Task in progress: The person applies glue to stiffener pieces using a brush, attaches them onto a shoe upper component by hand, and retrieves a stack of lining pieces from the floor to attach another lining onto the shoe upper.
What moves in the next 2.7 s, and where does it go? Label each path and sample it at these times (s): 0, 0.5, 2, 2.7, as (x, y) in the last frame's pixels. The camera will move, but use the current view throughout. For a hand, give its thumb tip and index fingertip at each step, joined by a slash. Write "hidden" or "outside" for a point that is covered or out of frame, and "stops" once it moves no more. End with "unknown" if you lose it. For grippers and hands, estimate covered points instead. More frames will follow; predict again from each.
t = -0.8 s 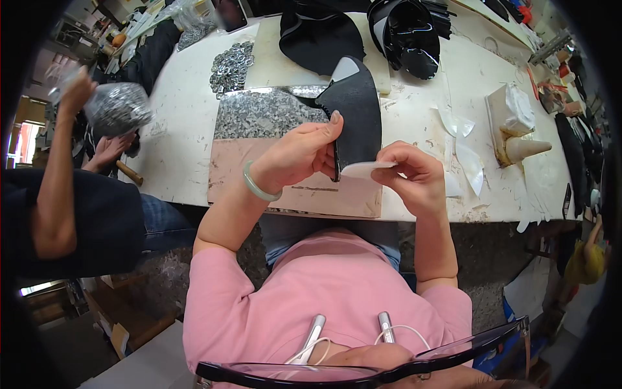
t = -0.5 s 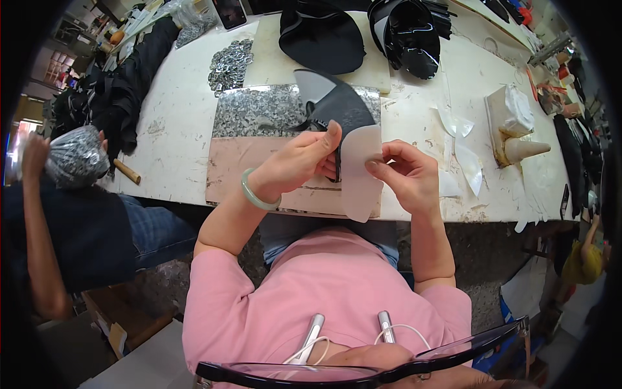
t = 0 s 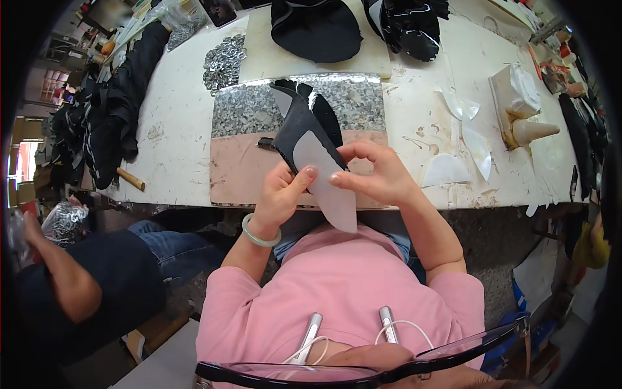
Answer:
black shoe upper: (303, 122) (299, 112) (290, 112) (292, 110)
white stiffener piece: (327, 181) (308, 151) (323, 151) (321, 153)
left hand: (313, 169)/(323, 167) (300, 161)/(306, 153) (320, 163)/(327, 165) (320, 159)/(326, 155)
right hand: (336, 181)/(338, 149) (330, 146)/(343, 123) (338, 172)/(341, 166) (338, 174)/(342, 169)

